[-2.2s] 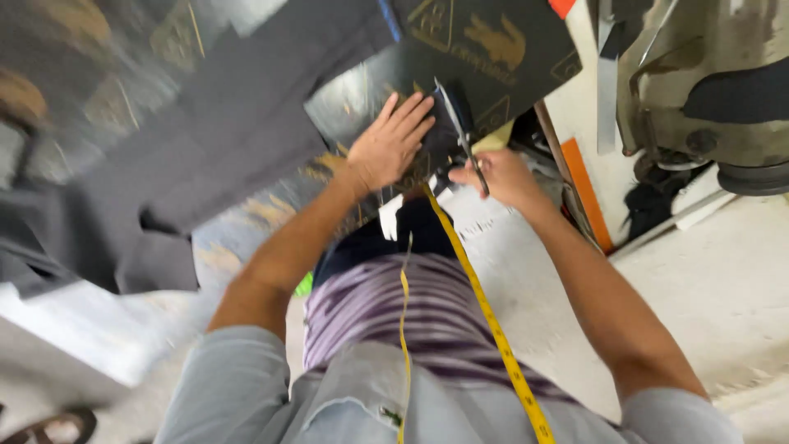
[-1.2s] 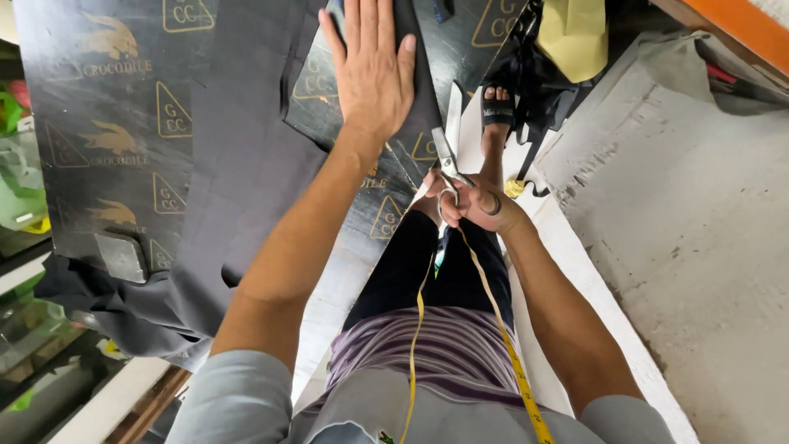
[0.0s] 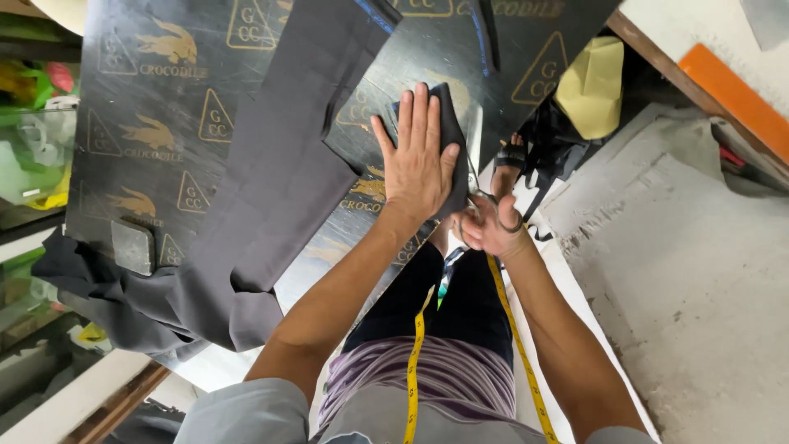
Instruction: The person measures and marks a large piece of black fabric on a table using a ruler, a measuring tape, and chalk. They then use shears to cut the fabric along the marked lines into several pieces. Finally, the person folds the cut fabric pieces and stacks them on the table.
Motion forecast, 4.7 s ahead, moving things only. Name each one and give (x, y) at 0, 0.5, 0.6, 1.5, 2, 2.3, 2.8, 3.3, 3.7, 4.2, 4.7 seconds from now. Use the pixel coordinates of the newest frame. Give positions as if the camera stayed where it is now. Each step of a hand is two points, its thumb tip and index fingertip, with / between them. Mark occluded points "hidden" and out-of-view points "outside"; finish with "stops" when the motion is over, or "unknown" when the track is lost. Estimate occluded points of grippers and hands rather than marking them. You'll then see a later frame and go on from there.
metal tailor's shears: (476, 187) (475, 175) (477, 176) outside stops
orange tailor's chalk: outside outside outside outside outside outside (373, 130) (482, 21) (506, 20) (494, 32) (452, 58)
small rectangular black fabric piece: (446, 146) (436, 138) (437, 138) (371, 115) (369, 118) (369, 126) (376, 138) (385, 120) (381, 123) (377, 124) (375, 111)
left hand: (459, 143)/(436, 97) (455, 148)/(434, 99) (454, 148)/(434, 99) (438, 113)/(417, 107) (428, 85)/(429, 100) (402, 99)/(405, 104) (365, 148)/(356, 148) (456, 84)/(432, 88) (435, 83)/(435, 93) (429, 89)/(431, 91) (370, 117)/(375, 120)
right hand: (513, 193)/(455, 206) (494, 181)/(456, 201) (487, 180)/(458, 200) (526, 4)/outside outside outside (385, 121)/(390, 117) (485, 31)/(492, 16) (514, 26)/(518, 17) (492, 40)/(498, 43) (450, 68)/(456, 72)

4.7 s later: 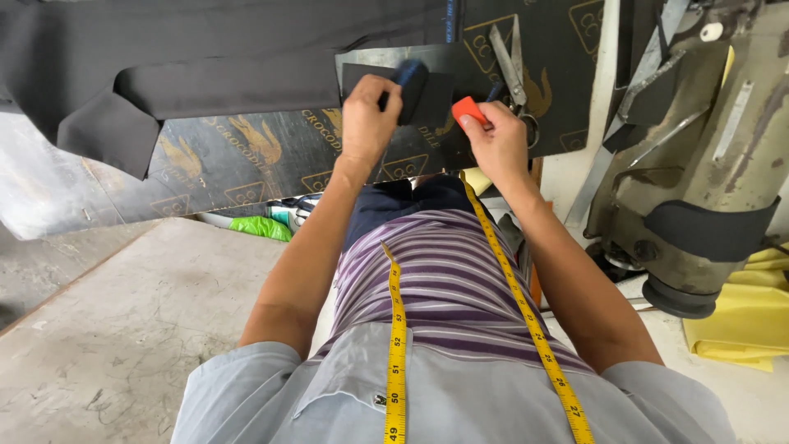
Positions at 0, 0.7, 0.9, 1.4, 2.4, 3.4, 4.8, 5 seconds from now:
orange tailor's chalk: (467, 111) (579, 90) (600, 92) stops
small rectangular black fabric piece: (401, 91) (384, 96) (389, 99) (478, 107) outside hidden hidden hidden
left hand: (394, 91)/(395, 96) (402, 107)/(398, 110) (455, 125)/(430, 92) (459, 103)/(463, 91) (252, 117)/(249, 101) outside outside outside
right hand: (464, 119)/(464, 123) (567, 97)/(580, 86) (590, 102)/(621, 81) (459, 139)/(457, 107) outside outside (614, 108)/(607, 95) (616, 101)/(610, 88)

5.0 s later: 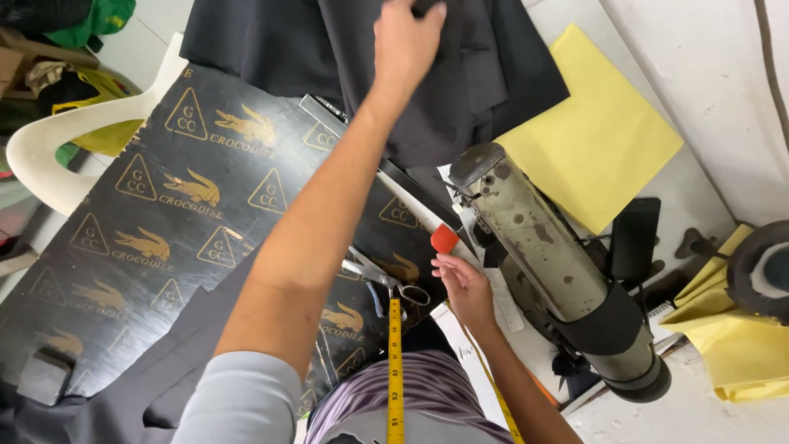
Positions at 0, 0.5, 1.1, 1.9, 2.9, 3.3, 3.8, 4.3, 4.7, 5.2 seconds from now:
wide black fabric length with blue selvage: (173, 364) (173, 364) (173, 364) (192, 362) (225, 399) (212, 379) (230, 343) (234, 346) (233, 338) (233, 338)
left hand: (439, 34)/(423, 21) outside (381, 191)/(361, 172) outside outside outside (206, 435)/(189, 423) outside outside outside
right hand: (443, 270)/(437, 257) (441, 277)/(433, 262) (426, 304)/(419, 290) (250, 390)/(226, 369) (281, 342)/(290, 329) (237, 365)/(253, 346) (212, 388)/(234, 366) (161, 403)/(160, 386) outside outside

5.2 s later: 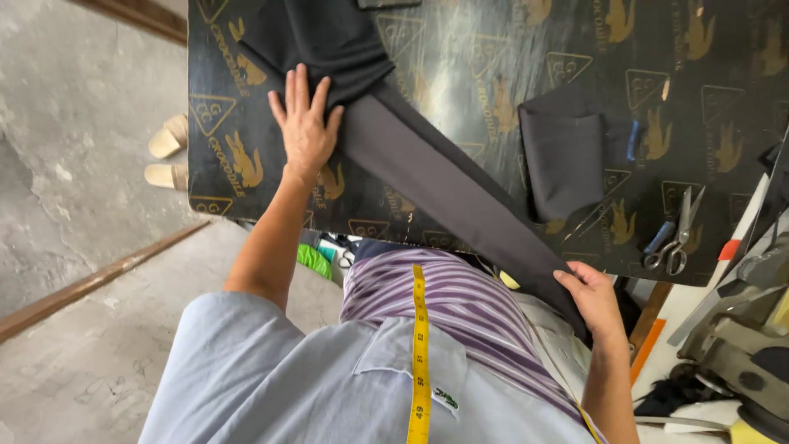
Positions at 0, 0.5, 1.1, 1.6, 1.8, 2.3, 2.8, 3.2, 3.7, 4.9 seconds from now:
wide black fabric length with blue selvage: (565, 154) (565, 154) (700, 164) (689, 161) stops
long narrow black fabric piece: (438, 179) (457, 163) (479, 169) (470, 150) (516, 158) (526, 169) stops
left hand: (340, 109)/(325, 77) (494, 244)/(493, 199) (486, 218)/(492, 191) (483, 214)/(474, 161) (552, 208)/(566, 172) outside outside outside outside (612, 259)/(605, 247)
right hand: (552, 270)/(553, 264) (570, 204)/(572, 184) (696, 230)/(737, 217) outside outside outside outside outside outside unknown

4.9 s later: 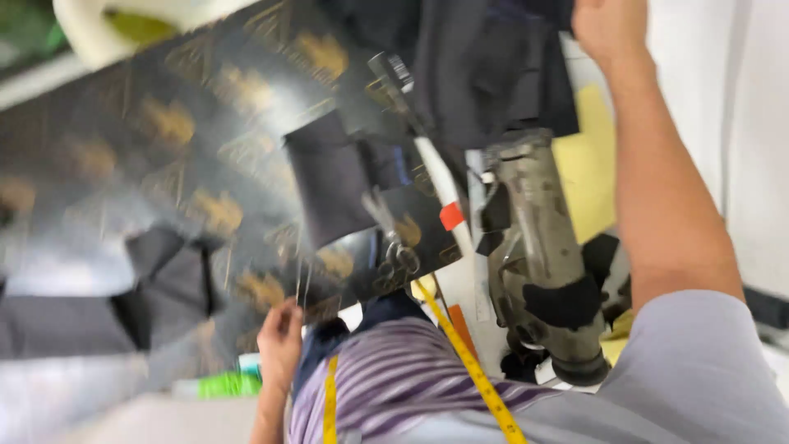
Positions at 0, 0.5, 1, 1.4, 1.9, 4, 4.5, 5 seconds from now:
metal tailor's shears: (392, 241) (392, 241) (392, 241) (392, 241) (392, 241) (392, 241) (377, 214) (402, 229)
wide black fabric length with blue selvage: (339, 176) (339, 176) (339, 176) (339, 176) (339, 176) (338, 178) (282, 195) (211, 249)
long narrow black fabric piece: (129, 308) (102, 327) (134, 297) (74, 322) (17, 374) (502, 60) (456, 69) (456, 69)
left hand: (303, 314)/(301, 303) (205, 289)/(159, 298) (70, 333)/(22, 363) outside outside (349, 246)/(336, 210) (246, 253)/(243, 232) (163, 291)/(185, 303)

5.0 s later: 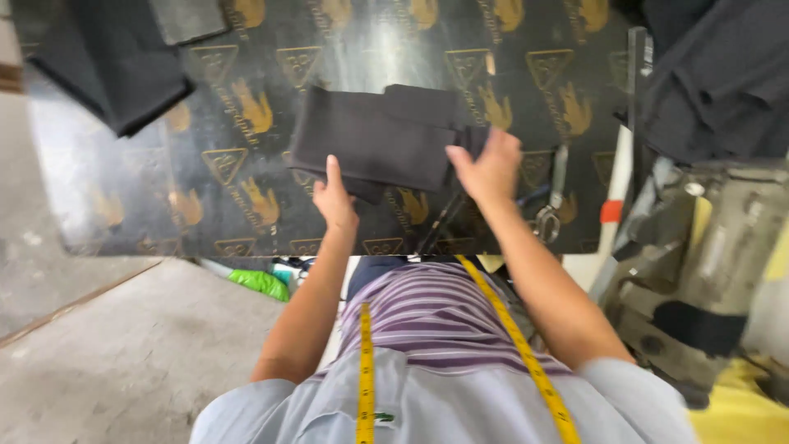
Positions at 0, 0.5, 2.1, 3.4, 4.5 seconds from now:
wide black fabric length with blue selvage: (382, 138) (550, 123) hidden hidden hidden
stack of large black fabric panels: (721, 86) (721, 86) (733, 96) (370, 190) (431, 225)
left hand: (335, 155)/(324, 177) (531, 188)/(545, 167) (767, 27)/(742, 40) (380, 187)/(372, 181) (445, 203)/(427, 202)
right hand: (454, 151)/(489, 132) (524, 126)/(531, 125) unknown

